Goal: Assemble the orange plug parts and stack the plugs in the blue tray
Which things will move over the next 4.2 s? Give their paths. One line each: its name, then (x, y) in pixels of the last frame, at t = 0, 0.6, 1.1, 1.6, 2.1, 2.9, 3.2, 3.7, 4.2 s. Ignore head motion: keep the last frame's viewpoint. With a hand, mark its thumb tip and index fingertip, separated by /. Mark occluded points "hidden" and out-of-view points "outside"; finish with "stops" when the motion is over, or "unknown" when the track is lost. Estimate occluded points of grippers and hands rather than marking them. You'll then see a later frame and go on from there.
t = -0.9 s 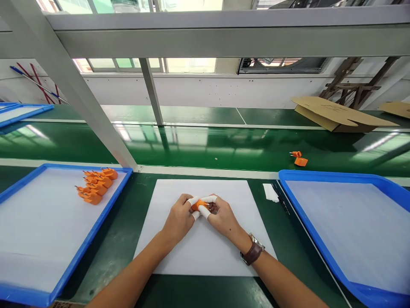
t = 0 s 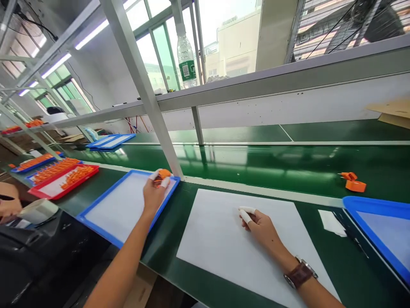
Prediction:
orange plug: (164, 174) (150, 187) hidden hidden hidden hidden hidden hidden hidden
orange plug: (354, 183) (354, 183) (354, 183) (354, 183) (355, 169) (237, 207) stops
left hand: (167, 178)/(161, 171) (149, 190)/(149, 183) (177, 168)/(175, 162) (289, 187)/(285, 179) (315, 181)/(303, 170) (227, 211)/(232, 206) (230, 210)/(232, 203) (232, 218)/(235, 204) (230, 217)/(237, 208)
right hand: (242, 213)/(239, 211) (242, 218)/(238, 212) (244, 214)/(238, 212) (247, 215)/(247, 216) (249, 218)/(252, 219) (236, 214)/(237, 208) (237, 214)/(237, 206) (244, 213)/(241, 203) (241, 216)/(235, 209)

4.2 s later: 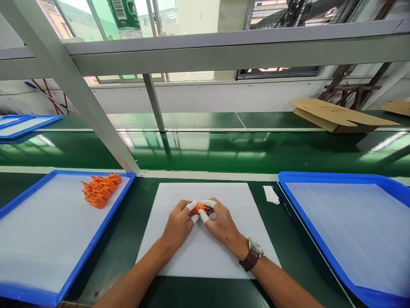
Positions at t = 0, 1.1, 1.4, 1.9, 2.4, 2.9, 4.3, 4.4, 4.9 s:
right hand: (204, 210)/(198, 204) (202, 209)/(201, 207) (204, 204)/(201, 202) (206, 205)/(204, 199) (200, 210)/(202, 199) (201, 213)/(196, 206) (206, 199)/(201, 206) (212, 192)/(204, 200) (204, 210)/(200, 204)

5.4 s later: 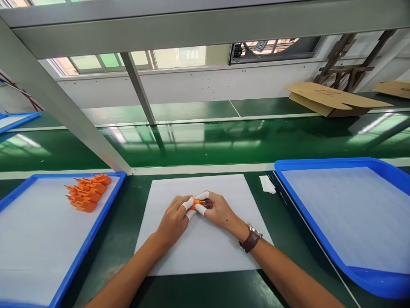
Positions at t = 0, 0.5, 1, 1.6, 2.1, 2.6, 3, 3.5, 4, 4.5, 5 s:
orange plug: (196, 204) (196, 204) (195, 204) (181, 193) (194, 206) (195, 204) (192, 204) (195, 207) stops
left hand: (191, 208)/(198, 201) (192, 209)/(198, 200) (192, 208)/(198, 199) (180, 194)/(181, 190) (194, 211)/(195, 203) (192, 209)/(197, 206) (193, 209)/(196, 197) (193, 212)/(199, 202) (192, 211)/(197, 199) stops
right hand: (198, 205)/(195, 201) (199, 205)/(197, 202) (198, 202)/(196, 201) (205, 191)/(202, 202) (199, 207)/(194, 202) (198, 206)/(195, 204) (200, 201)/(196, 202) (200, 207)/(198, 205) stops

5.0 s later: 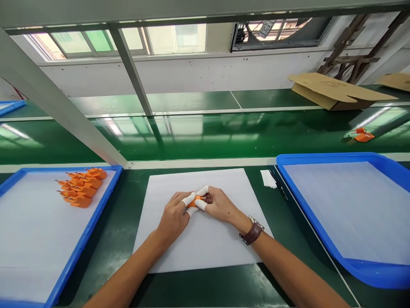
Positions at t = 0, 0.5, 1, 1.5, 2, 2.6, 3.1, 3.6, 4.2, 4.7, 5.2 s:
orange plug: (195, 201) (193, 200) (194, 195) (188, 201) (187, 203) (191, 197) (189, 197) (190, 196) (190, 200) (192, 202) (194, 202)
left hand: (193, 205)/(199, 194) (192, 205)/(195, 191) (192, 205)/(193, 188) (186, 204)/(192, 193) (184, 207)/(190, 194) (192, 206)/(188, 189) (189, 204)/(190, 190) (187, 201)/(189, 189) (186, 200)/(190, 197) (188, 208)/(195, 198) (190, 207)/(196, 197)
right hand: (197, 202)/(195, 199) (198, 197)/(196, 192) (203, 193)/(202, 185) (193, 207)/(193, 200) (189, 207)/(191, 200) (197, 199)/(196, 190) (196, 203)/(194, 188) (195, 205)/(193, 189) (193, 203)/(193, 196) (196, 202)/(195, 200) (197, 204)/(197, 202)

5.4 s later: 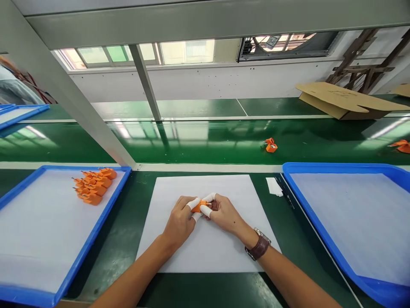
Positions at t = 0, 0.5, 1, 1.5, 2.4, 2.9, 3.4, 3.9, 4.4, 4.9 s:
orange plug: (201, 206) (201, 205) (198, 206) (197, 209) (193, 202) (45, 200) (62, 200) (67, 193) stops
orange plug: (270, 145) (270, 145) (270, 145) (270, 145) (270, 145) (270, 145) (270, 145) (270, 145) (214, 137) (248, 233)
left hand: (196, 209)/(203, 199) (197, 209)/(205, 200) (197, 209)/(197, 199) (193, 211)/(199, 200) (193, 210)/(197, 196) (64, 194)/(53, 187) (71, 203)/(70, 197) (153, 170)/(153, 161) (203, 147)/(197, 143) (201, 207)/(205, 199)
right hand: (203, 207)/(203, 205) (203, 208)/(203, 206) (206, 201)/(202, 209) (203, 209)/(194, 198) (206, 196)/(198, 198) (201, 206)/(197, 200) (200, 210)/(196, 205) (202, 205)/(195, 202) (205, 204)/(198, 202) (211, 192)/(207, 201)

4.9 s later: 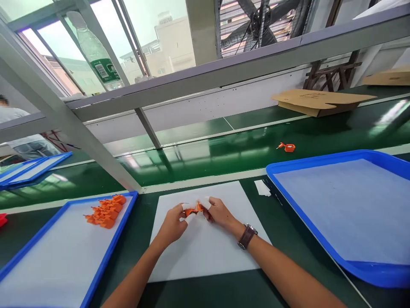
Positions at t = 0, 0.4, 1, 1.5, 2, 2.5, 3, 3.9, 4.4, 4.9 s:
orange plug: (194, 210) (177, 212) (179, 210) (183, 210) (180, 212) (183, 211) (176, 205) (62, 246) hidden hidden
orange plug: (288, 147) (288, 147) (288, 147) (288, 147) (288, 147) (288, 147) (288, 147) (288, 147) (288, 147) (210, 158)
left hand: (194, 215)/(197, 208) (189, 216)/(188, 206) (189, 218)/(191, 207) (188, 219)/(192, 211) (189, 218)/(192, 210) (191, 218)/(194, 208) (187, 213)/(185, 203) (95, 235)/(89, 234) (158, 197)/(158, 188) (214, 163)/(210, 163)
right hand: (200, 200)/(199, 209) (197, 214)/(194, 207) (196, 215)/(194, 210) (197, 216)/(194, 212) (195, 216)/(195, 213) (197, 215)/(197, 211) (200, 199)/(199, 207) (201, 217)/(197, 212) (199, 214)/(194, 211) (200, 211)/(196, 210)

